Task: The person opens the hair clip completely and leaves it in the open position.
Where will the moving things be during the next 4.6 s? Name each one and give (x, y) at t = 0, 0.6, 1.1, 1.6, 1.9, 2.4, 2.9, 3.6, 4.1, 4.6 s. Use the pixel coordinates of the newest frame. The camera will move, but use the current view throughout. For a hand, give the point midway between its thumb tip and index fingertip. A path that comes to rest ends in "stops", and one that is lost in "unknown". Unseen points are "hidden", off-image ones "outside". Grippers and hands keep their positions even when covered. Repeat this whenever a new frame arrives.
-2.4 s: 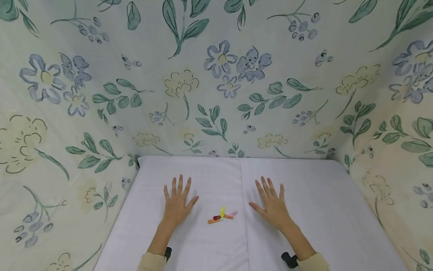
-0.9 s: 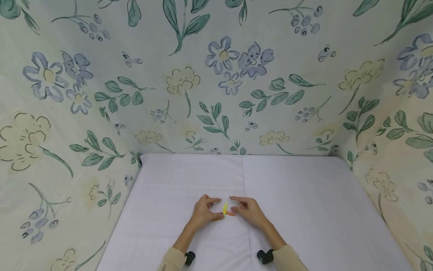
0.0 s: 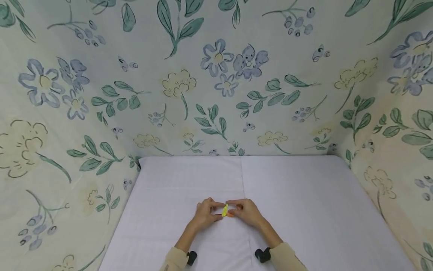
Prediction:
yellow hair clip: (225, 209) (225, 211) (224, 211) (224, 211) (224, 211) (225, 212) (225, 212) (225, 211) (226, 208) (223, 199)
left hand: (227, 212) (228, 213) (228, 213) (226, 213) (226, 212) (227, 214) (226, 213) (225, 212) (224, 209) (223, 199)

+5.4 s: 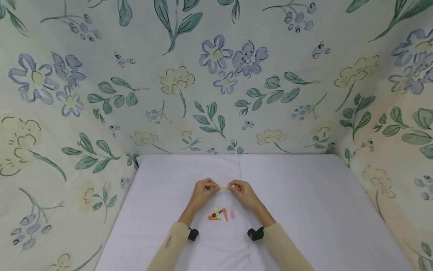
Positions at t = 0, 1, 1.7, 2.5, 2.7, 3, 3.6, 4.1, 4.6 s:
left hand: (223, 188) (223, 181) (223, 180) (222, 181) (222, 181) (219, 183) (218, 196) (223, 206) (228, 209)
right hand: (231, 189) (231, 183) (231, 181) (231, 182) (231, 182) (232, 182) (235, 193) (237, 205) (239, 212)

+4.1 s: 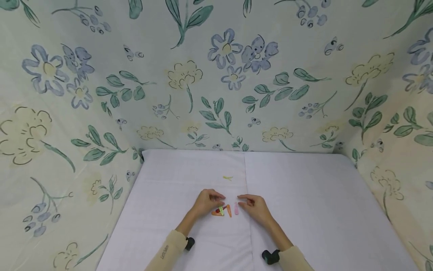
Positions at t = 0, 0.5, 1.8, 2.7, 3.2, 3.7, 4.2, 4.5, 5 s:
pink hair clip: (236, 209) (236, 209) (237, 208) (237, 205) (236, 203) (234, 201) (231, 198) stops
left hand: (228, 202) (233, 205) (237, 207) (235, 205) (235, 203) (233, 202) (231, 199) (229, 198) (226, 198)
right hand: (242, 201) (243, 209) (240, 211) (242, 208) (241, 205) (240, 202) (236, 200) stops

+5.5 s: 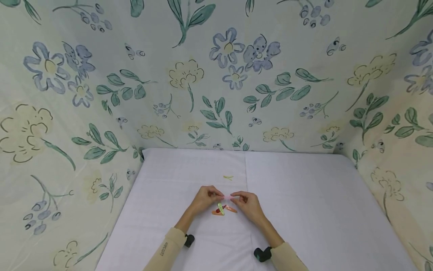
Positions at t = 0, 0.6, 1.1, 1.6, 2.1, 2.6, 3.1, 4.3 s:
pink hair clip: (228, 198) (227, 196) (227, 195) (227, 191) (227, 191) (227, 191) (227, 189) (227, 184)
left hand: (227, 198) (227, 197) (228, 195) (227, 192) (227, 191) (227, 191) (228, 189) (227, 184)
right hand: (234, 199) (234, 198) (235, 196) (234, 193) (234, 193) (234, 192) (235, 191) (234, 185)

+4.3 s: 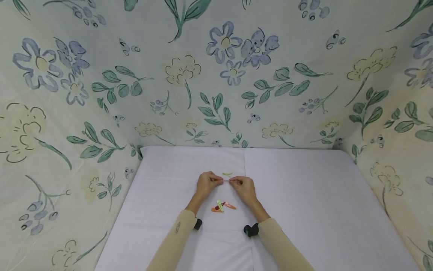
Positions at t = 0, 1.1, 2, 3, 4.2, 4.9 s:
left hand: (226, 181) (228, 180) (229, 179) (229, 176) (225, 181) (224, 201)
right hand: (233, 182) (235, 179) (231, 180) (229, 182) (235, 184) (233, 202)

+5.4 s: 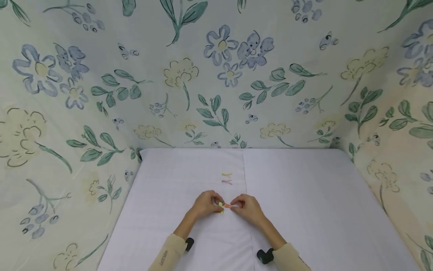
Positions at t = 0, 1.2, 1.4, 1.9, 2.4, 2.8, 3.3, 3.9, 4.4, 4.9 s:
orange hair clip: (228, 205) (229, 208) (229, 207) (229, 204) (229, 204) (229, 201) (227, 195) (226, 190) stops
left hand: (227, 207) (231, 210) (232, 210) (230, 205) (229, 203) (228, 200) (226, 193) (225, 189) stops
right hand: (235, 207) (236, 207) (236, 208) (237, 206) (237, 206) (235, 203) (234, 196) (233, 191) stops

